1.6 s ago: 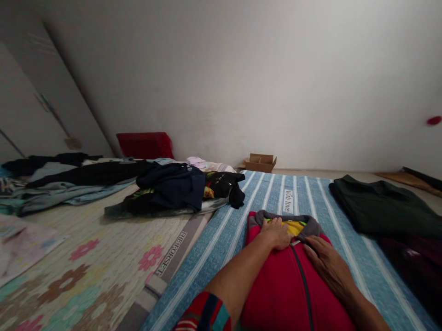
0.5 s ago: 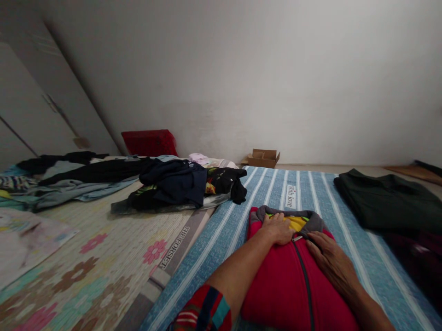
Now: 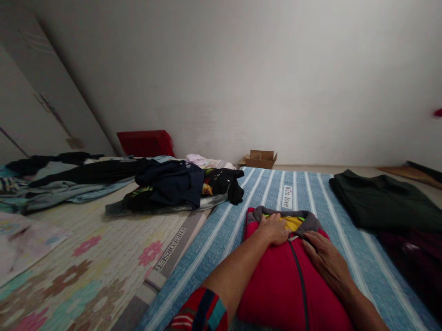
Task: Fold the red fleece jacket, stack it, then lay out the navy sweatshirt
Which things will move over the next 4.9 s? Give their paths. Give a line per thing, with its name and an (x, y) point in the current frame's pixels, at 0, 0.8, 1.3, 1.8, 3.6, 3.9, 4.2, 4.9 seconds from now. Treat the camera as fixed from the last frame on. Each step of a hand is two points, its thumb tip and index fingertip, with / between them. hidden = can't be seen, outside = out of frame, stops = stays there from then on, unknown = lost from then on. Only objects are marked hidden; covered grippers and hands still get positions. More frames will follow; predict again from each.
right hand: (303, 242)/(298, 236) (304, 241)/(298, 237) (303, 242)/(299, 237) (302, 236)/(296, 234) (306, 234)/(299, 232) (306, 246)/(302, 234) (294, 259)/(298, 242) (293, 258)/(297, 240)

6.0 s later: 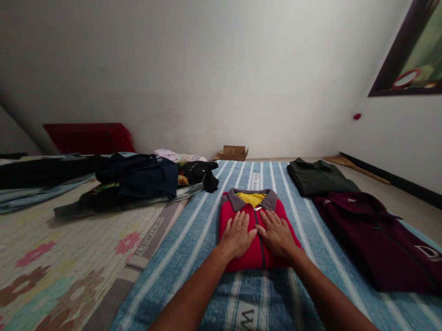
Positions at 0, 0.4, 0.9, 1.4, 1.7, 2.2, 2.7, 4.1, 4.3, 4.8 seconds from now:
left hand: (255, 230)/(249, 216) (255, 230)/(248, 216) (256, 230)/(248, 215) (254, 227)/(248, 215) (244, 232)/(243, 219) (240, 237)/(240, 222) (262, 223)/(259, 212) (313, 225)/(303, 226) (312, 225)/(303, 226) (312, 220)/(303, 224)
right hand: (257, 226)/(261, 212) (256, 226)/(261, 212) (257, 226)/(261, 212) (258, 223)/(262, 211) (246, 223)/(249, 210) (243, 225)/(246, 213) (291, 224)/(286, 219) (298, 246)/(293, 254) (301, 247)/(297, 254) (295, 245)/(294, 258)

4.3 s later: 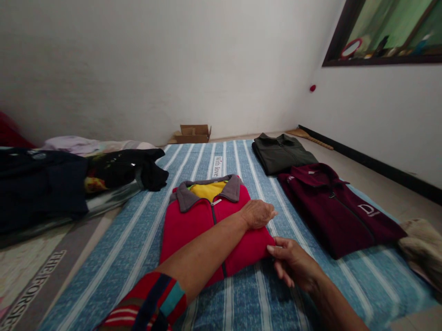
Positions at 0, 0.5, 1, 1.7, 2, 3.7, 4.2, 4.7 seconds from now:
left hand: (278, 214)/(269, 215) (277, 209)/(269, 214) (274, 204)/(266, 214) (272, 210)/(265, 214) (270, 210)/(264, 214) (268, 217)/(264, 217) (267, 218)/(264, 217) (267, 211)/(264, 212)

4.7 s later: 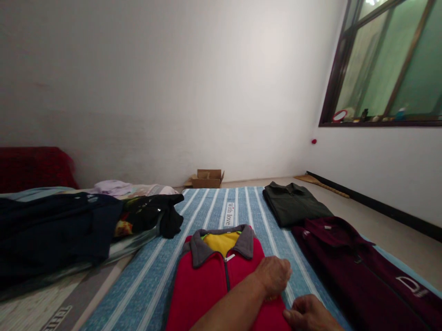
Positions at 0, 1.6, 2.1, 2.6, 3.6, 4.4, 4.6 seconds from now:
red fleece jacket with grey collar: (225, 286) (226, 289) (231, 292) (232, 296) stops
right hand: (280, 310)/(295, 325) (205, 291)/(207, 268) stops

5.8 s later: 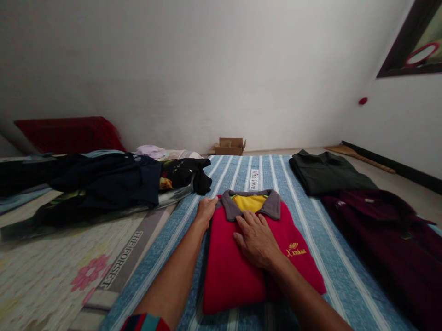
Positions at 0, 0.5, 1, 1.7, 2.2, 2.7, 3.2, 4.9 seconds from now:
left hand: (219, 199)/(218, 204) (224, 227)/(220, 225) (227, 254)/(222, 252) (230, 268)/(229, 254) (230, 267)/(229, 247) (226, 263)/(227, 250) (225, 270)/(227, 253) unknown

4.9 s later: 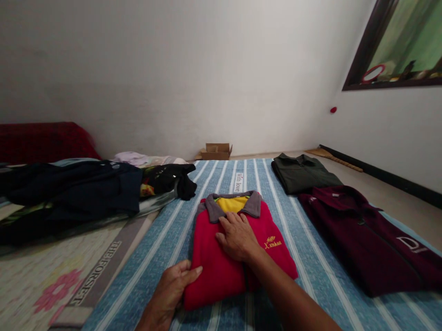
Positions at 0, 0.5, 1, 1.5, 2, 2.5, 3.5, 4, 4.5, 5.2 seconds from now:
red fleece jacket with grey collar: (236, 239) (239, 238) (239, 238) (239, 238) (239, 238) (239, 238) (236, 240) (234, 238) (234, 221) (302, 149)
right hand: (216, 235)/(218, 224) (228, 222)/(225, 216) (235, 237)/(235, 221) (236, 240)/(238, 223) (237, 240)/(237, 223) (276, 224)/(275, 220) (265, 229)/(267, 235) (265, 230)/(265, 231) (268, 217)/(266, 211) (325, 146)/(322, 144)

